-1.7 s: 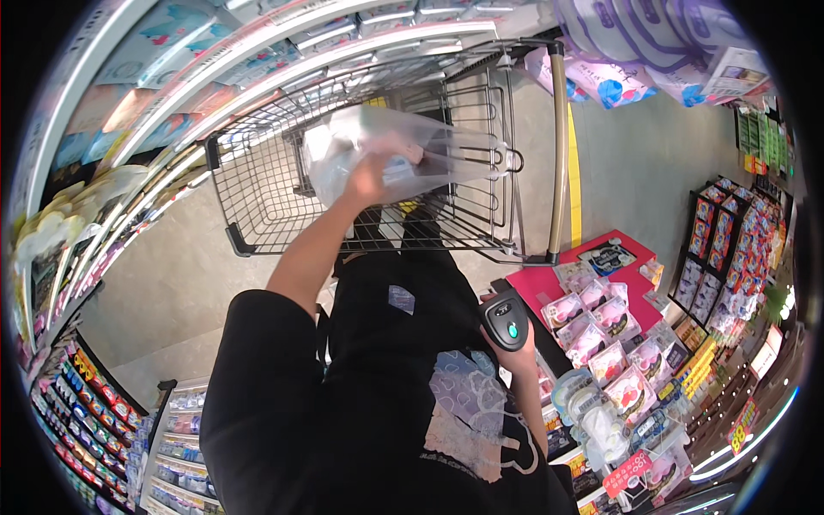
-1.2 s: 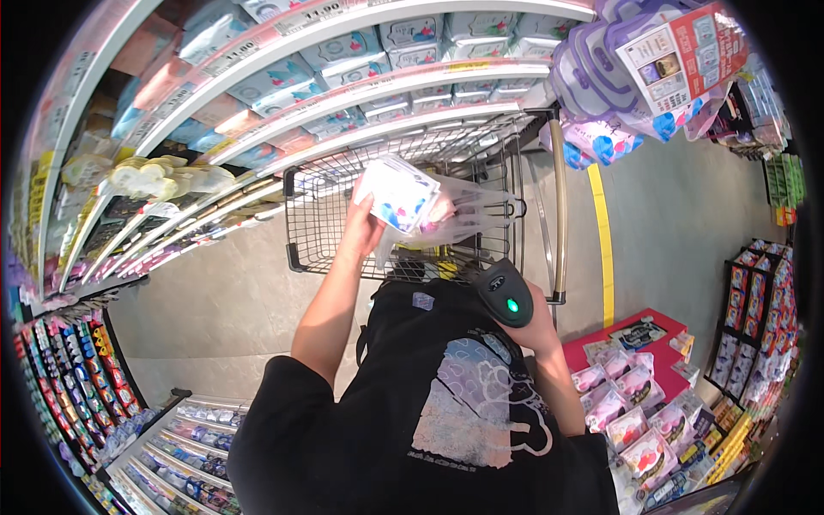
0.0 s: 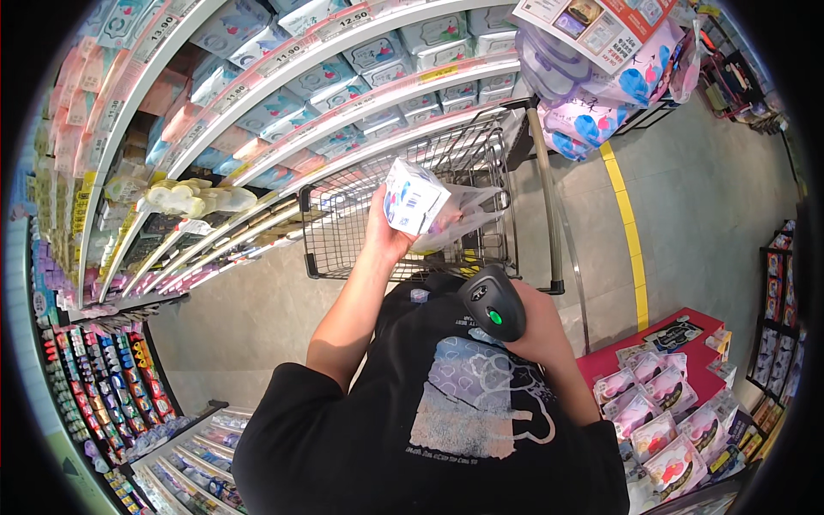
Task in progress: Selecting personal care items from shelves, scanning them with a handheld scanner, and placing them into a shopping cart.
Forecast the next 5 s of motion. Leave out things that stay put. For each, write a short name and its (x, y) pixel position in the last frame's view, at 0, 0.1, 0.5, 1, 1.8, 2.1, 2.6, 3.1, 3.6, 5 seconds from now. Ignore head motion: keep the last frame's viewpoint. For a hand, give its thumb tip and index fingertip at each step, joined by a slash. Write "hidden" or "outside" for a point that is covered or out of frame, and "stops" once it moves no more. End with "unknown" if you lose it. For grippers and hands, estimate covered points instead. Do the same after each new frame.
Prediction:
black handheld barcode scanner: (492, 304) (494, 305) (524, 278) (524, 256) (555, 287) (568, 286) (562, 286) (566, 285) (560, 291) (535, 291)
white pad pack with blue and pink print: (415, 197) (414, 198) (430, 193) (482, 212) outside outside outside outside outside hidden
translucent plastic bag: (453, 216) (453, 216) (453, 216) (453, 216) (453, 216) (453, 216) (453, 216) (453, 216) (453, 216) (441, 228)
left hand: (384, 184)/(414, 178) (381, 183)/(410, 178) (401, 189)/(402, 181) (469, 248)/(458, 175) outside outside outside outside outside (428, 242)/(422, 224)
right hand: (489, 325)/(493, 294) (490, 326)/(495, 295) (500, 299)/(503, 256) (500, 275)/(503, 232) (529, 297)/(538, 262) (542, 292)/(555, 260) (534, 294)/(546, 261) (540, 295)/(546, 263) (535, 298)/(541, 263) (518, 302)/(519, 302)

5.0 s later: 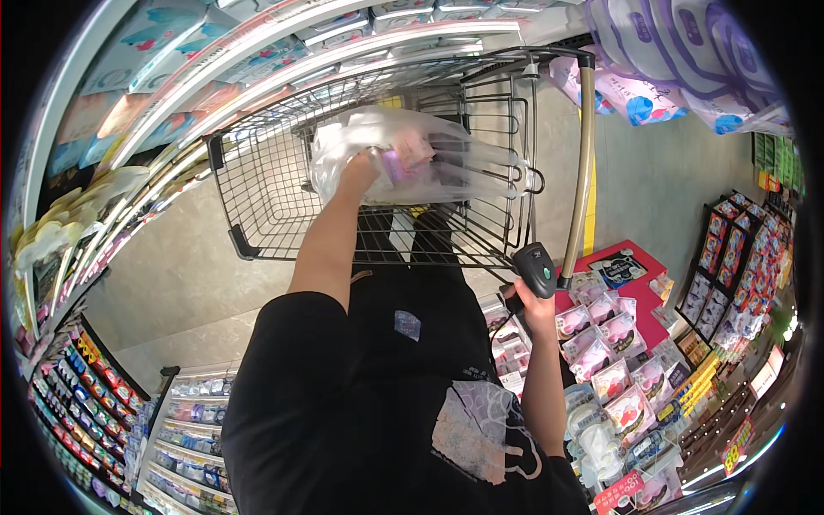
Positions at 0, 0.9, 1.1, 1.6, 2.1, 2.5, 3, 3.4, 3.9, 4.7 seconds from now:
black handheld barcode scanner: (536, 269) (515, 259) (529, 263) (513, 263) (459, 267) (465, 331) (435, 365) (397, 402) (303, 426) (224, 405)
white and gold pad pack: (369, 161) (380, 153) (436, 184) (439, 231) (352, 189) (291, 229) (267, 323) (238, 343) (214, 422) (191, 372)
left hand: (382, 174)/(372, 151) (370, 168)/(348, 151) (436, 215)/(406, 193) (420, 193)/(453, 166) (350, 188)/(336, 150) (259, 238)/(248, 199) (224, 323)/(244, 305) (210, 346)/(223, 331) (225, 416)/(203, 430) (189, 386)/(187, 368)
right hand: (517, 280)/(516, 278) (499, 279)/(502, 269) (499, 280)/(509, 237) (476, 290)/(483, 236) (430, 294)/(432, 269) (438, 353)/(434, 334) (424, 388)/(425, 373) (394, 413)/(392, 405) (313, 434)/(304, 427) (233, 408)/(220, 404)

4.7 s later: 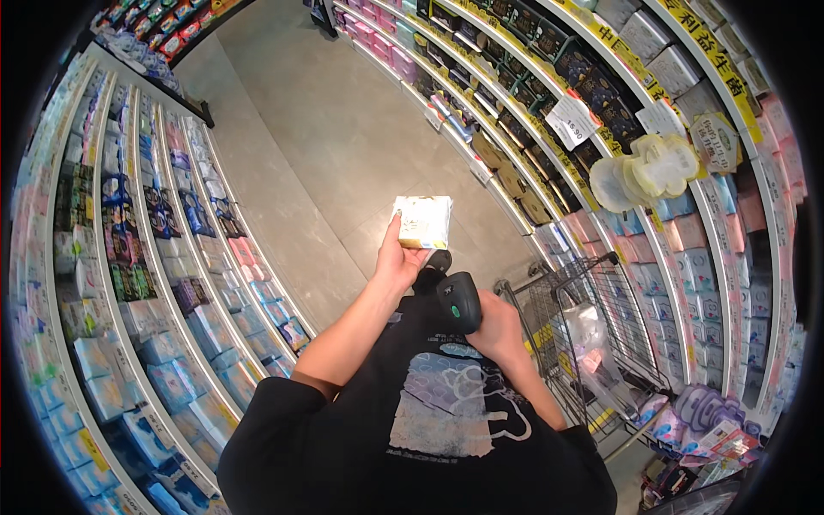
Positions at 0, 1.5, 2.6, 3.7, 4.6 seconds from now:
black handheld barcode scanner: (458, 301) (444, 121) (476, 108) (440, 68) (466, 84)
white and gold pad pack: (422, 223) (460, 80) (472, 60) (461, 37) (598, 13)
left hand: (398, 214)/(415, 211) (456, 70)/(459, 76) (467, 50)/(459, 57) (453, 29)/(451, 33) (581, 20)/outside
right hand: (465, 318)/(467, 298) (448, 134)/(457, 127) (481, 121)/(487, 115) (440, 75)/(450, 69) (456, 92)/(470, 86)

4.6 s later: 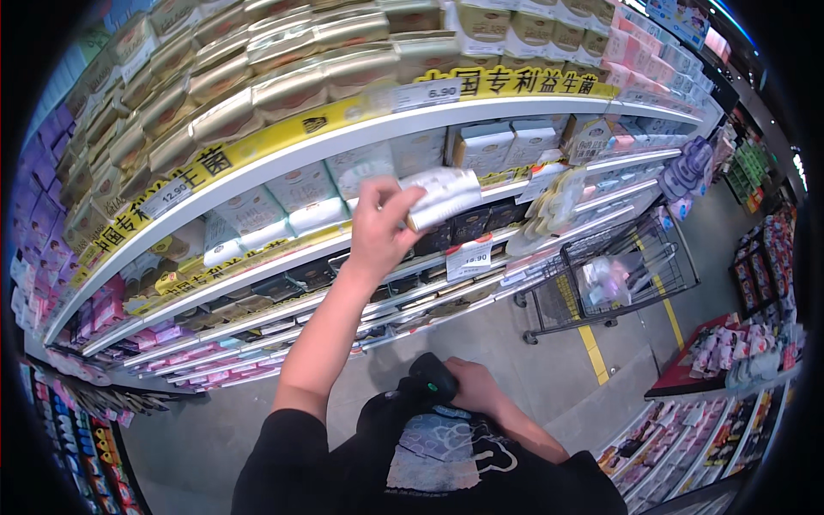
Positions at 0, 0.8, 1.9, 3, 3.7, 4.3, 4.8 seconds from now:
black handheld barcode scanner: (433, 379) (518, 337) (567, 338) (672, 368) (697, 344) (690, 311) (699, 301)
white and gold pad pack: (439, 197) (404, 177) hidden hidden hidden hidden hidden
pink pad pack: hidden hidden (619, 271) (619, 271) (598, 294) (643, 257) (654, 276)
translucent plastic bag: (610, 281) (610, 281) (610, 281) (612, 274) (593, 306) (621, 274) (621, 274)
left hand: (433, 224)/(419, 194) (410, 195)/(410, 159) (557, 317)/(558, 307) (614, 281)/(611, 283) (601, 287)/(592, 289) (637, 244)/(641, 251) (651, 266)/(646, 267)
right hand: (442, 394)/(436, 375) (525, 350)/(521, 335) (570, 353)/(572, 341) (670, 373)/(672, 366) (692, 346)/(693, 345) (691, 315)/(688, 308) (702, 310)/(697, 299)

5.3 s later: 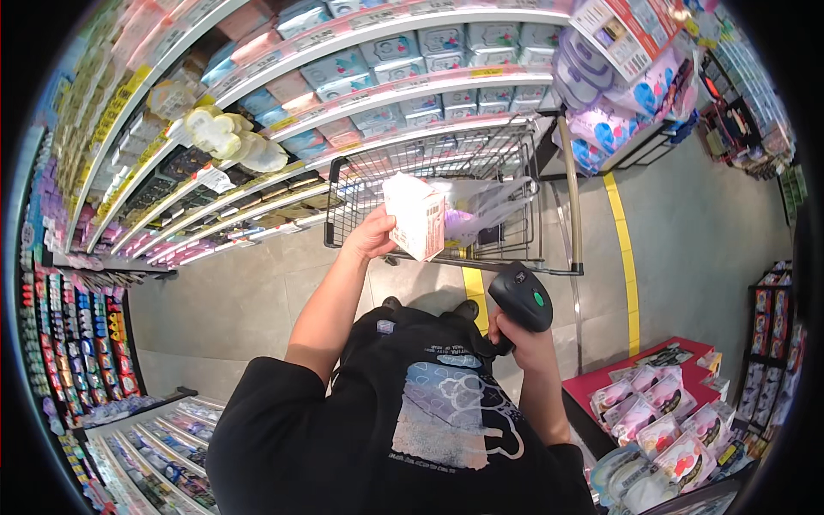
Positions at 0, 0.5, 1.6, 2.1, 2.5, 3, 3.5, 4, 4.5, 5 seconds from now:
black handheld barcode scanner: (521, 296) (428, 291) (303, 257) (336, 198) (399, 186) (444, 181) (445, 179) (456, 193) (464, 246) (479, 294)
pink pad pack: (416, 216) (348, 217) (261, 228) (269, 164) (241, 30) (252, 28) (253, 31) (249, 28) hidden hidden
translucent plastic bag: (474, 210) (474, 210) (474, 210) (474, 210) (474, 210) (474, 210) (474, 210) (474, 210) (474, 210) (447, 208)
left hand: (392, 218)/(420, 193) (325, 225)/(355, 195) (247, 239)/(267, 208) (254, 173)/(273, 145) (238, 53)/(233, 25) (256, 40)/(223, 28) (266, 30)/(220, 36) (278, 41)/(217, 35) (341, 143)/(303, 119) (440, 223)/(441, 221)
right hand: (495, 319)/(494, 313) (408, 316)/(410, 307) (296, 283)/(298, 276) (323, 228)/(322, 222) (381, 212)/(383, 209) (425, 200)/(425, 197) (431, 196)/(430, 196) (437, 210)/(436, 212) (442, 256)/(444, 260) (460, 306)/(469, 307)

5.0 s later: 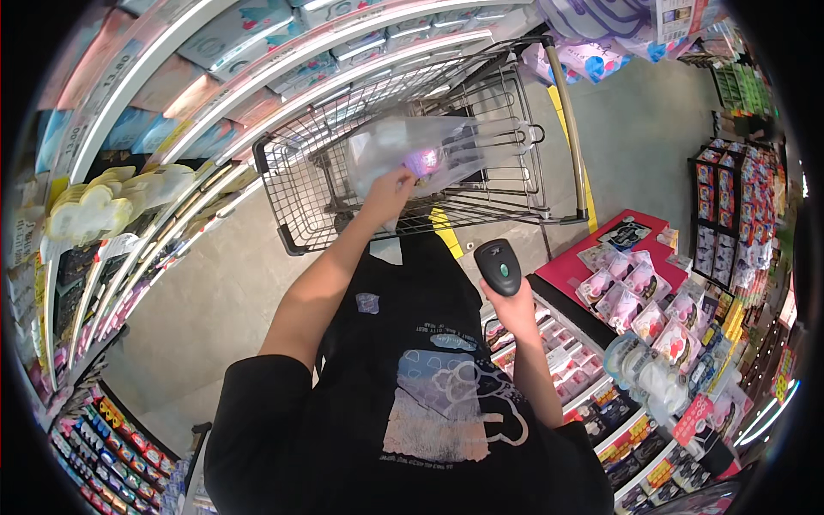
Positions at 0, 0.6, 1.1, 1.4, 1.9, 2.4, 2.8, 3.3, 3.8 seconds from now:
black handheld barcode scanner: (497, 267) (532, 314) (537, 301) (532, 308) (522, 260) (456, 195) (381, 218) (375, 225) (352, 250)
white and green-gold pad pack: hidden (365, 148) (369, 146) (360, 152) (396, 163) (319, 168) (278, 215) (274, 309) (276, 327)
translucent plastic bag: (409, 157) (400, 172) (397, 171) (401, 167) (406, 159) stops
left hand: (416, 185)/(414, 179) (419, 172)/(405, 164) (373, 144)/(360, 129) (386, 157)/(381, 133) (388, 156)/(382, 132) (285, 187)/(295, 163) (256, 241)/(260, 219) (264, 339)/(260, 316) (269, 363)/(262, 341)
right hand: (484, 285)/(490, 281) (518, 325)/(523, 318) (522, 313)/(527, 310) (518, 319)/(522, 315) (505, 278)/(511, 271) (447, 222)/(450, 207) (387, 234)/(383, 219) (384, 241)/(383, 228) (366, 266)/(362, 248)

